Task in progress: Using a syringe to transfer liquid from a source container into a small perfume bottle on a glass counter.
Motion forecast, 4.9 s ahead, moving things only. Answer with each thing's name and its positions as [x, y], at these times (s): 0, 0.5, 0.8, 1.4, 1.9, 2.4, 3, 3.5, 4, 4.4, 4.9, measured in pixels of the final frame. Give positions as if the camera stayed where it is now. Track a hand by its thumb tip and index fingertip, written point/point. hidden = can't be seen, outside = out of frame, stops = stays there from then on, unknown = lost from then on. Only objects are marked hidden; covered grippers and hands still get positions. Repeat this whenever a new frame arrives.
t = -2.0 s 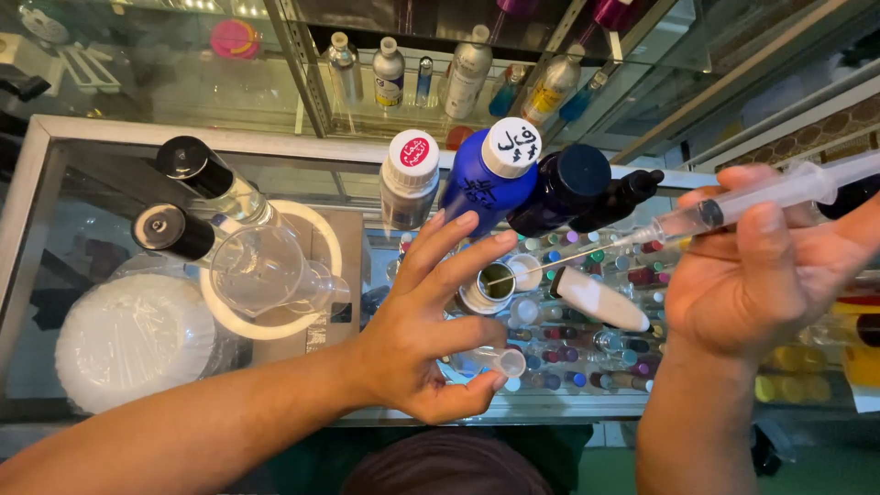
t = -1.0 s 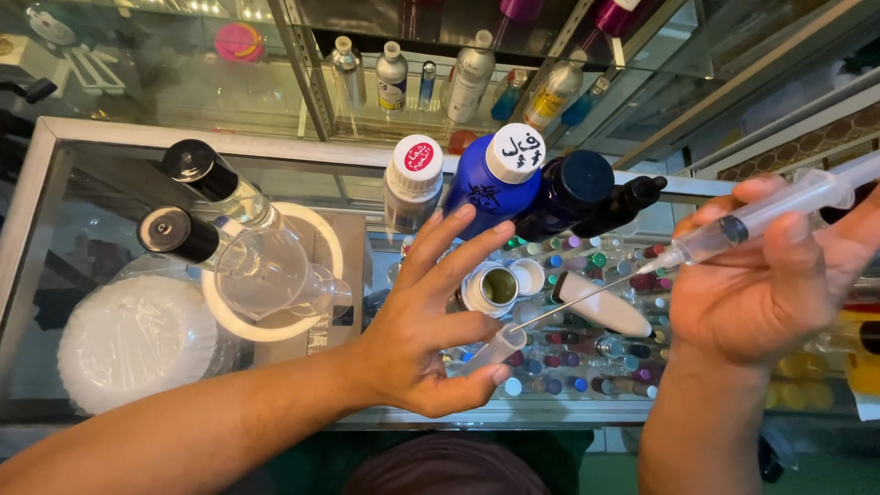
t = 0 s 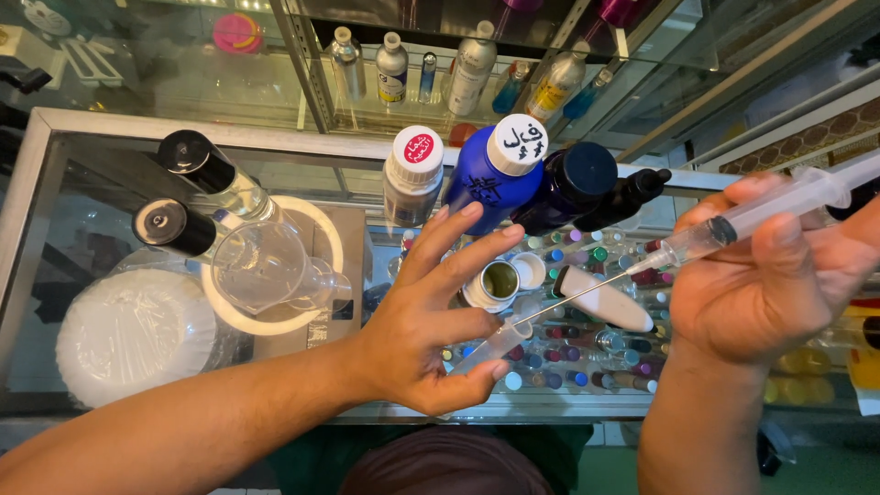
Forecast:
right hand: [787, 214]/outside [788, 214]/outside [788, 215]/[879, 163] [792, 215]/[875, 170] [792, 216]/[870, 174] [795, 216]/[866, 178] [799, 218]/[861, 183] [800, 219]/[853, 187] [802, 220]/[847, 191] [808, 222]/[846, 197] [811, 223]/[839, 202]

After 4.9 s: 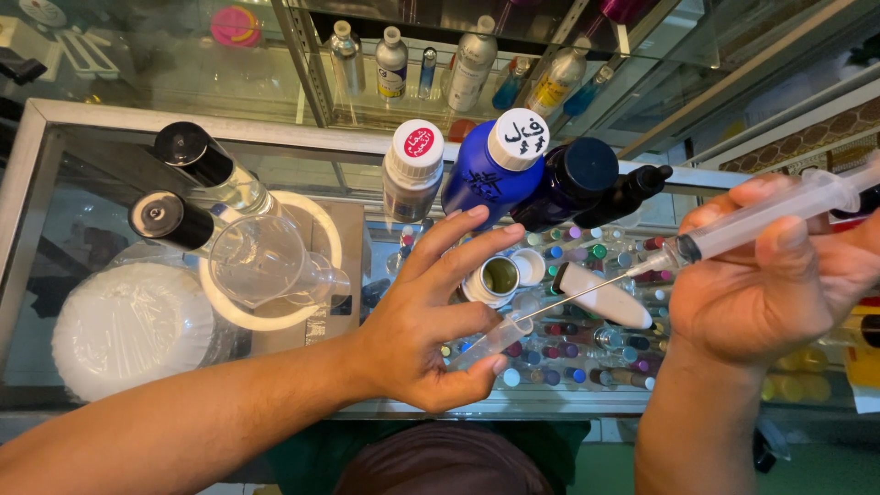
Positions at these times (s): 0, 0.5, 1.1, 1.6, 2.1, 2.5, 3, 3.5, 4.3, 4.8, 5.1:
clear plastic syringe with needle: [756, 220] [756, 220] [751, 222] [752, 227] [800, 211] [789, 210] [770, 213] [723, 240] [695, 223] [686, 228] [679, 232]
small clear perfume vial: [494, 341] [493, 341] [494, 341] [494, 340] [493, 361] [496, 369] [496, 383] stops
left hand: [498, 356]/[492, 339] [497, 356]/[491, 339] [497, 356]/[490, 339] [499, 357]/[492, 338] [504, 376]/[505, 353] [505, 387]/[515, 367] [497, 410]/[514, 364] [489, 333]/[492, 240] [489, 322]/[493, 264] [493, 326]/[504, 273] [493, 328]/[507, 268]
right hand: [816, 220]/[845, 199] [815, 224]/[836, 203] [819, 224]/[828, 209] [823, 227]/[822, 214] [847, 207]/[876, 187] [842, 208]/outside [811, 202]/[879, 147] [785, 241]/[850, 164] [784, 209]/[689, 200] [752, 223]/[683, 219] [750, 219]/[677, 245]

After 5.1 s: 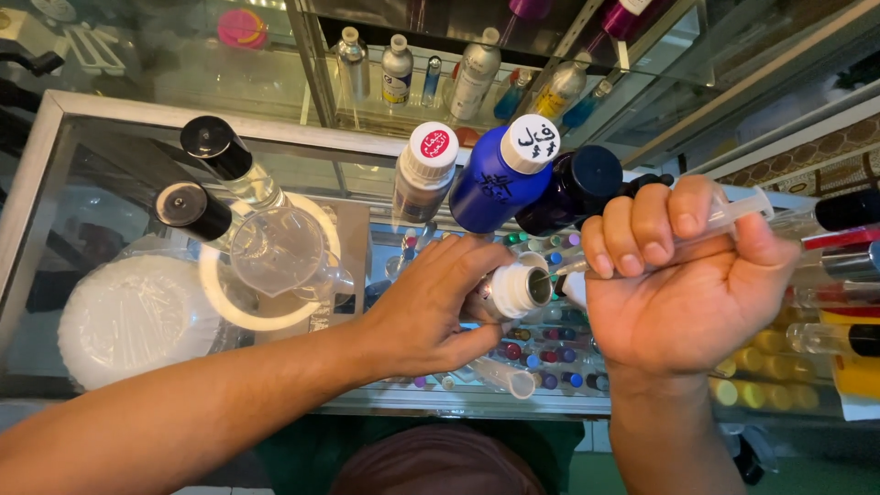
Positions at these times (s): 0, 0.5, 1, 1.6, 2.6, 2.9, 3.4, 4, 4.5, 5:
clear plastic syringe with needle: [685, 231] [683, 234] [678, 232] [679, 228] [683, 229] [683, 230] [684, 231] [686, 231] [686, 228] [715, 220]
right hand: [752, 219]/[682, 243] [750, 218]/[675, 244] [745, 214]/[669, 242] [759, 208]/[664, 242] [782, 215]/[664, 243] [787, 217]/[664, 245] [792, 219]/[665, 248] [801, 219]/[666, 251] [800, 217]/[664, 245] [692, 241]/[709, 186]

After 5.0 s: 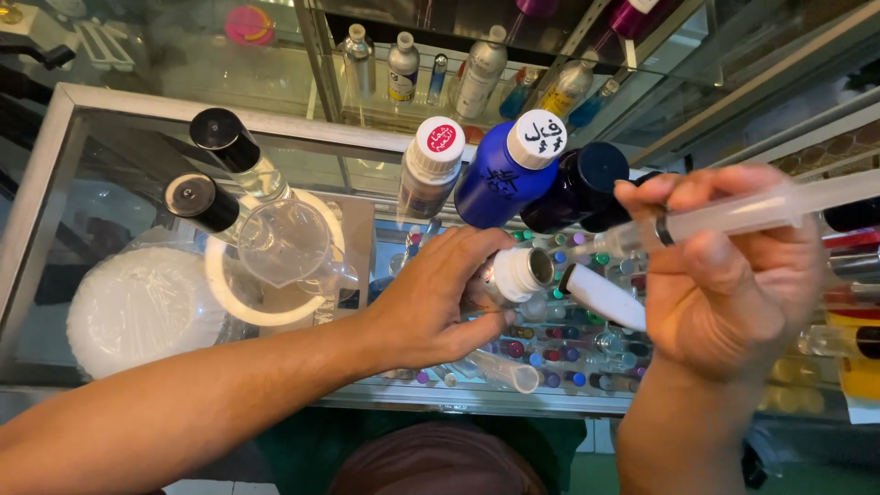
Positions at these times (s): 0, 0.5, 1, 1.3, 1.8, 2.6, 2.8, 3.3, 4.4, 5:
clear plastic syringe with needle: [722, 217] [727, 216] [745, 200] [744, 197] [755, 195] [753, 198] [752, 197] [745, 199] [790, 207] [779, 218]
small clear perfume vial: [506, 371] [506, 371] [506, 371] [506, 371] [506, 371] [506, 371] [506, 369] [503, 349] [496, 321] [493, 314]
open aluminium bottle with white neck: [502, 279] [500, 276] [489, 270] [488, 266] [488, 262] [498, 262] stops
left hand: [508, 318]/[516, 250] [506, 314]/[508, 246] [509, 303]/[507, 240] [508, 300]/[502, 235] [504, 300]/[496, 221] [514, 401]/[517, 335] [518, 394]/[519, 347] [520, 362]/[518, 331] [515, 333]/[507, 309] [511, 327]/[499, 307]
right hand: [698, 238]/[716, 182] [711, 234]/[737, 175] [738, 208]/[839, 133] [748, 208]/[847, 143] [764, 199]/[862, 147] [790, 190]/outside [798, 194]/outside [804, 194]/outside [852, 199]/[840, 184] [837, 210]/outside

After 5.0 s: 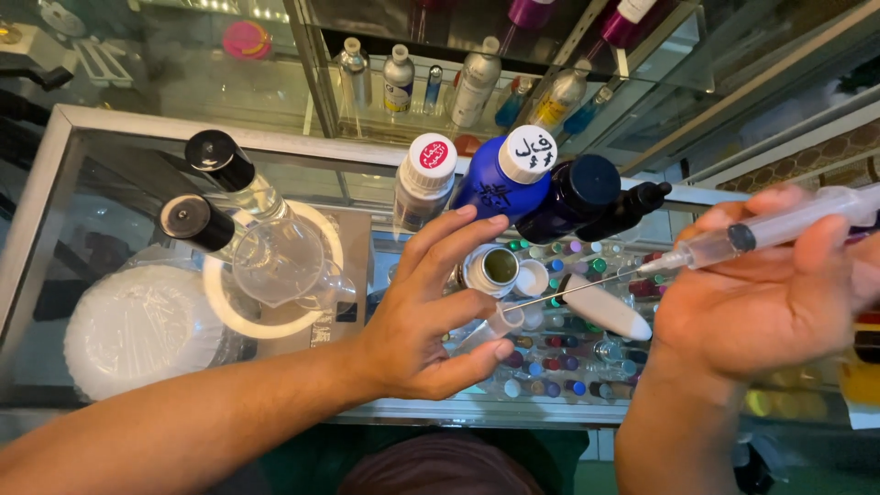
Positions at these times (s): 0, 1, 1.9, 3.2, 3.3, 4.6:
clear plastic syringe with needle: [770, 228] [758, 229] [756, 234] stops

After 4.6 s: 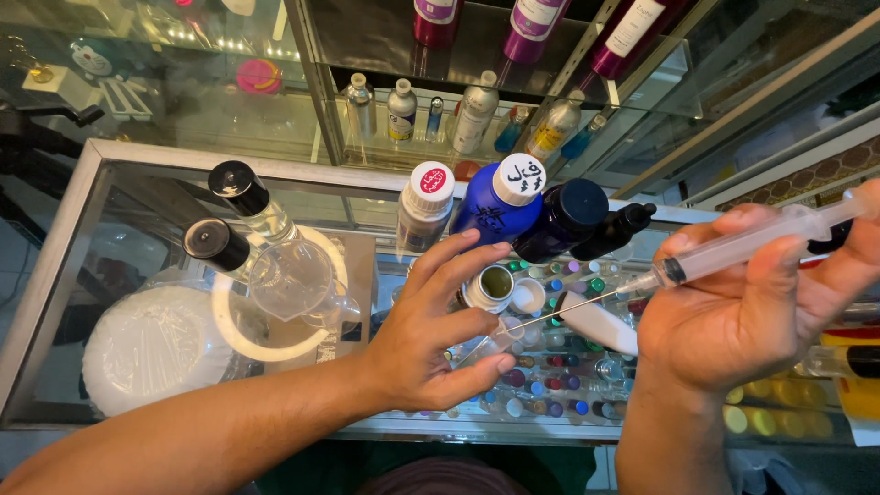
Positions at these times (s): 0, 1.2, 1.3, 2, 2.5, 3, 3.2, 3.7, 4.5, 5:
clear plastic syringe with needle: [726, 252] [725, 254] [725, 254] [747, 250] [869, 334] [616, 278] [613, 282] [612, 295] stops
small clear perfume vial: [491, 341] [491, 341] [491, 341] [489, 347] [491, 360] [493, 364] [495, 367] [491, 366] [502, 368] [511, 357]
clear plastic measuring beaker: [294, 281] [294, 281] [294, 281] [294, 281] [294, 281] [294, 281] [294, 281] [294, 281] [294, 281] [352, 312]
left hand: [509, 358]/[497, 339] [509, 357]/[496, 339] [508, 356]/[495, 338] [512, 362]/[496, 343] [518, 375]/[508, 351] [519, 378]/[507, 354] [519, 379]/[511, 356] [517, 380]/[507, 355] [516, 466]/[520, 379] [380, 297]/[312, 239]
right hand: [789, 246]/[861, 215] [793, 249]/[866, 211] [793, 249]/[865, 211] [812, 250]/[879, 204] [863, 345]/[875, 317] [612, 303]/[619, 272] [609, 305]/[615, 274] [619, 332]/[631, 305] [497, 367]/[501, 356] [490, 366]/[505, 348]

